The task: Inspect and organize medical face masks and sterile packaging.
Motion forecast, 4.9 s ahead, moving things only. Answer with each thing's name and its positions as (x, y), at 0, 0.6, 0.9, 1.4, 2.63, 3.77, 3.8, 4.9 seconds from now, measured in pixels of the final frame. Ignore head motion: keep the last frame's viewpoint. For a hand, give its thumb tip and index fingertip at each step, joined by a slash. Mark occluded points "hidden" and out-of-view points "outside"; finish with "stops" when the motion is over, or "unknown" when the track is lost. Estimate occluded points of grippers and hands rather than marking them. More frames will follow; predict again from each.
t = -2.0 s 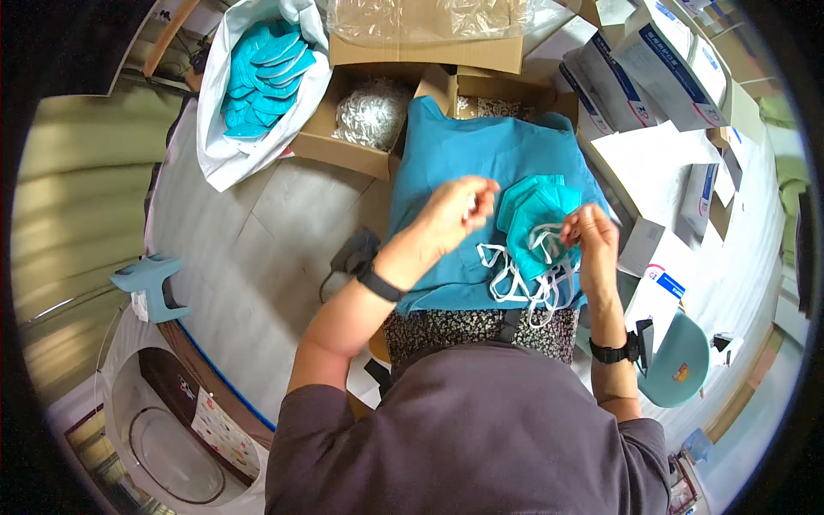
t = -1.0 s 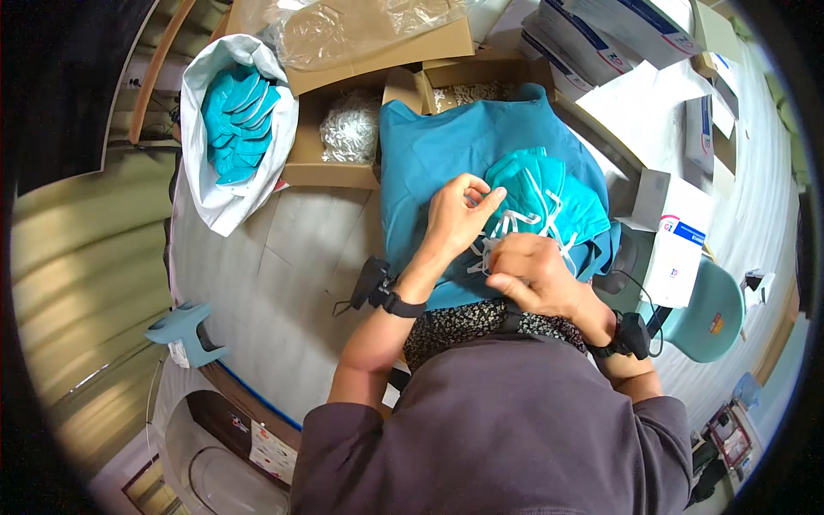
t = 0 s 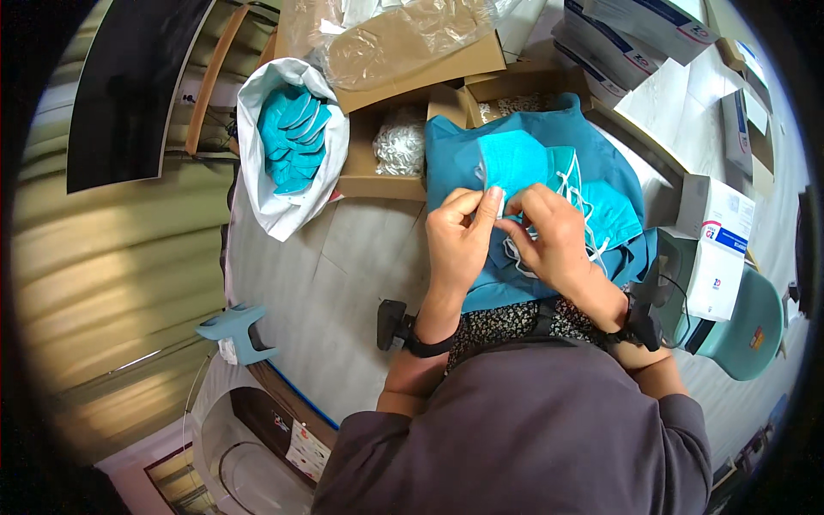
teal face mask: (511, 162) (502, 176) (513, 170) (491, 182) (510, 257) (515, 308) (513, 310) (463, 315)
teal face mask: (561, 167) (561, 167) (561, 167) (561, 167) (561, 167) (561, 167) (561, 167) (543, 177)
left hand: (495, 192)/(494, 202) (504, 210)/(503, 221) (516, 211)/(509, 214) (481, 206)/(480, 210) (468, 254)/(480, 246) (471, 294)/(489, 291) (471, 295)/(488, 292) (449, 254)/(452, 279)
right hand: (503, 228)/(514, 206) (505, 229)/(518, 203) (523, 211)/(530, 206) (568, 171)/(566, 158) (513, 260)/(497, 234) (503, 257)/(493, 254) (503, 263)/(494, 261) (560, 155)/(571, 145)

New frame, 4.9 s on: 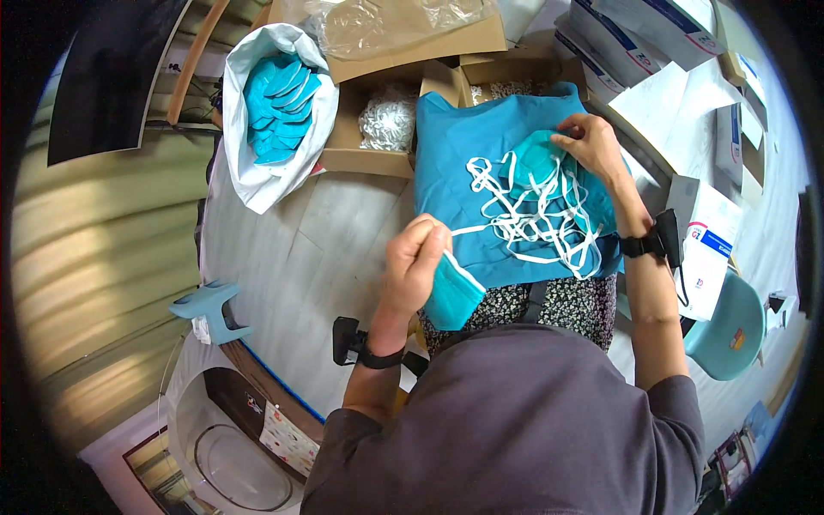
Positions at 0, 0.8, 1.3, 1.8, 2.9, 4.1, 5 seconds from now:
teal face mask: (453, 294) (492, 272) (494, 264) (491, 269) (486, 271) (482, 271) (448, 270)
teal face mask: (538, 158) (504, 152) (469, 147) (474, 164) (443, 166) (473, 185) (429, 190)
left hand: (440, 228)/(442, 255) (503, 218)/(496, 188) (468, 184)/(460, 220) (480, 202)/(474, 215) (459, 199)/(447, 181) (478, 219)/(460, 190) (408, 207)/(408, 203)
right hand: (556, 139)/(567, 131) (550, 133)/(553, 131) (489, 201)/(505, 186) (507, 185)/(508, 183) (480, 208)/(482, 197) (482, 166)/(492, 192) (469, 218)/(469, 201)

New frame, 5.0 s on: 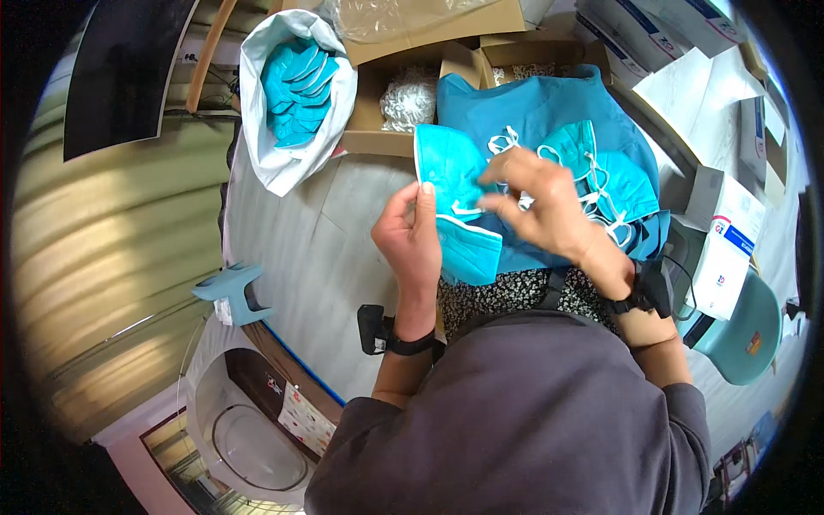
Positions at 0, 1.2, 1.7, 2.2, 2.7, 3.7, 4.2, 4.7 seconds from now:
teal face mask: (469, 252) (423, 279) (474, 288) (513, 269) (533, 263) (506, 271) (459, 278) (494, 268)
teal face mask: (449, 169) (425, 239) (509, 270) (535, 242) (561, 241) (530, 245) (482, 256) (514, 236)
teal face mask: (569, 145) (569, 145) (567, 145) (563, 174) (547, 149) (464, 159) (481, 152) (495, 144)
left hand: (429, 187)/(429, 183) (359, 210)/(402, 222) (498, 216)/(494, 221) (535, 196)/(527, 172) (539, 182)/(537, 186) (501, 183)/(501, 181) (479, 184)/(504, 194) (507, 191)/(492, 170)
right hand: (491, 199)/(491, 182) (533, 178)/(529, 159) (559, 152)/(562, 143) (608, 158)/(597, 184) (549, 187)/(565, 174) (518, 190)/(519, 185) (520, 166)/(512, 170) (502, 145)/(512, 173)

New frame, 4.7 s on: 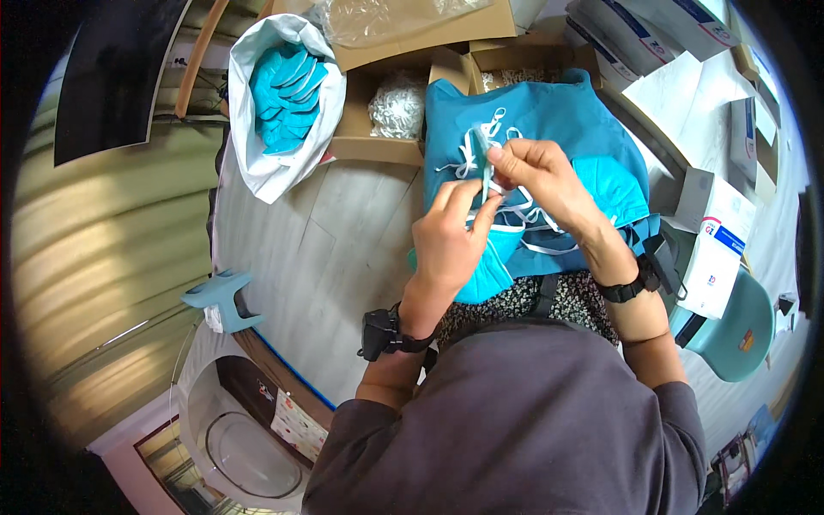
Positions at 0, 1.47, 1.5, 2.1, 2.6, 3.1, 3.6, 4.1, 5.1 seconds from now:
teal face mask: (484, 277) (457, 264) (456, 265) (415, 282) (436, 298) (475, 285) (502, 283) (498, 276) (493, 281)
teal face mask: (503, 245) (473, 244) (474, 244) (416, 257) (452, 290) (514, 273) (531, 266) (528, 259) (516, 264)
teal face mask: (484, 157) (436, 167) (438, 169) (388, 229) (446, 254) (521, 243) (535, 220) (529, 220) (514, 224)
teal face mask: (613, 189) (613, 189) (613, 189) (613, 189) (607, 190) (577, 179) (492, 150) (502, 153) (450, 168)
left hand: (496, 200)/(481, 179) (410, 191)/(406, 182) (411, 190)/(409, 182) (337, 230)/(384, 228) (427, 218)/(439, 229) (524, 209)/(524, 174) (508, 181)/(518, 192) (505, 188)/(503, 191) (486, 191)/(484, 180)
right hand: (491, 154)/(501, 182) (469, 226)/(473, 215) (470, 226)/(474, 215) (573, 110)/(576, 117) (622, 166)/(639, 158) (603, 162)/(601, 154) (520, 192)/(530, 169) (524, 191)/(528, 187) (504, 198)/(503, 194)

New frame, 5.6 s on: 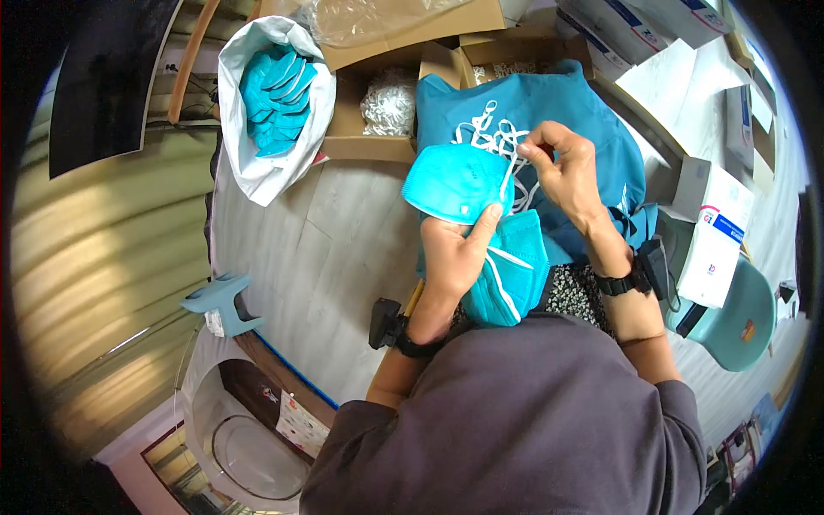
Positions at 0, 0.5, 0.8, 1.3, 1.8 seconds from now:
teal face mask: (492, 291) (465, 293) (409, 298) (440, 300) (464, 284)
teal face mask: (515, 281) (489, 285) (431, 290) (470, 291) (494, 270)
teal face mask: (520, 238) (491, 244) (432, 254) (479, 255) (497, 236)
teal face mask: (457, 183) (433, 184) (476, 174) (493, 175) (476, 169)
left hand: (493, 205)/(495, 199) (467, 212)/(463, 194) (452, 207)/(470, 216) (468, 214)/(469, 197) (465, 200)/(464, 204)
right hand: (522, 144)/(530, 146) (598, 89)/(600, 94) (518, 166)/(511, 119) (506, 159)/(500, 152) (480, 182)/(486, 174)

